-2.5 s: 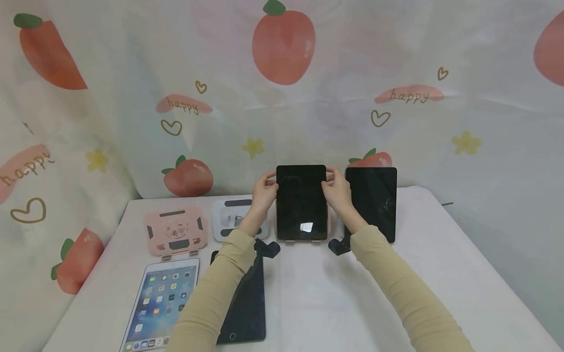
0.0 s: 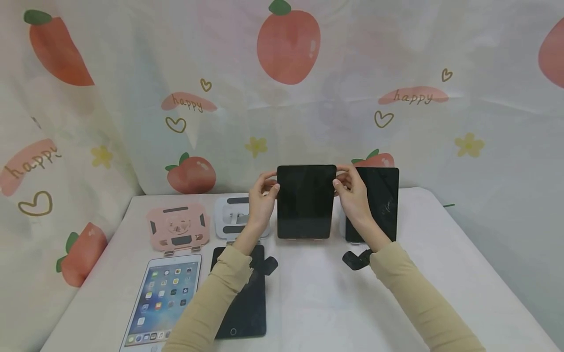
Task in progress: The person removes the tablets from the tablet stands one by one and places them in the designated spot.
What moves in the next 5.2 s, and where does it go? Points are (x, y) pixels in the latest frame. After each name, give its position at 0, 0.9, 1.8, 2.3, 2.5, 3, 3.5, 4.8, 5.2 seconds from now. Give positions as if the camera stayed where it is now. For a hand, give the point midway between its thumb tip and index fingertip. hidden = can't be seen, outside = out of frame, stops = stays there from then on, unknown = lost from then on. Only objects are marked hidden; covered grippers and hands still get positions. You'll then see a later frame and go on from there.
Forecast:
black tablet: (305, 201) (308, 222) (311, 251) (312, 263) (312, 266) (313, 271) (312, 273) (310, 278) (310, 279)
left hand: (289, 179) (290, 198) (292, 222) (293, 231) (293, 233) (292, 237) (291, 240) (290, 245) (290, 246)
right hand: (343, 174) (350, 193) (351, 218) (350, 226) (349, 228) (349, 232) (346, 236) (343, 243) (342, 244)

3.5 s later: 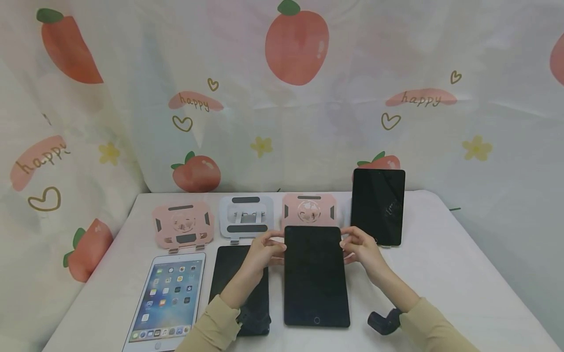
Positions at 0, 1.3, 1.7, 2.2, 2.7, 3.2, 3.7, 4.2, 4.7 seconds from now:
black tablet: (316, 275) (314, 279) (314, 281) (314, 281) (315, 285) stops
left hand: (295, 240) (294, 246) (294, 247) (295, 247) (295, 250) (293, 253) (293, 252) (296, 249) (305, 246)
right hand: (351, 238) (348, 245) (346, 246) (346, 249) (346, 252) (346, 253) (346, 253) (349, 253) (356, 252)

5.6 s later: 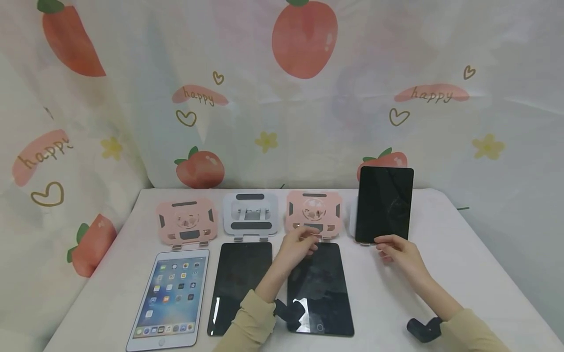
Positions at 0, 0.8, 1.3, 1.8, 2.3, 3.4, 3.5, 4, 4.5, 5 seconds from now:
left hand: (328, 235) (345, 221) (351, 211) (355, 199) (364, 184) (369, 180) (369, 180) (370, 181) stops
right hand: (386, 242) (416, 228) (422, 211) (428, 194) (426, 182) (419, 179) (419, 180) (422, 180) (424, 180) (430, 181)

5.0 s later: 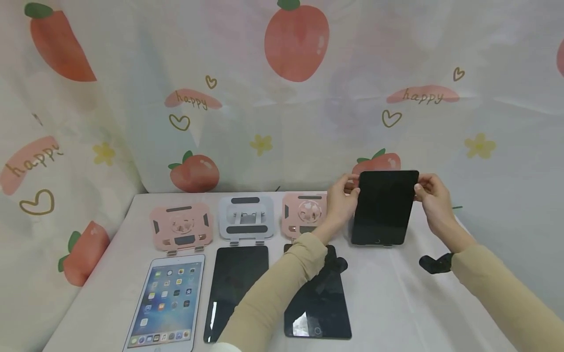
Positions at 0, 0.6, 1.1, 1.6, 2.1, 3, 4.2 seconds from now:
black tablet: (384, 207) (390, 216) (393, 233) (396, 252) (398, 270) (397, 289) (392, 294)
left hand: (368, 183) (373, 192) (375, 206) (375, 223) (374, 238) (370, 253) (365, 258)
right hand: (423, 182) (430, 190) (436, 205) (436, 220) (433, 234) (422, 250) unknown

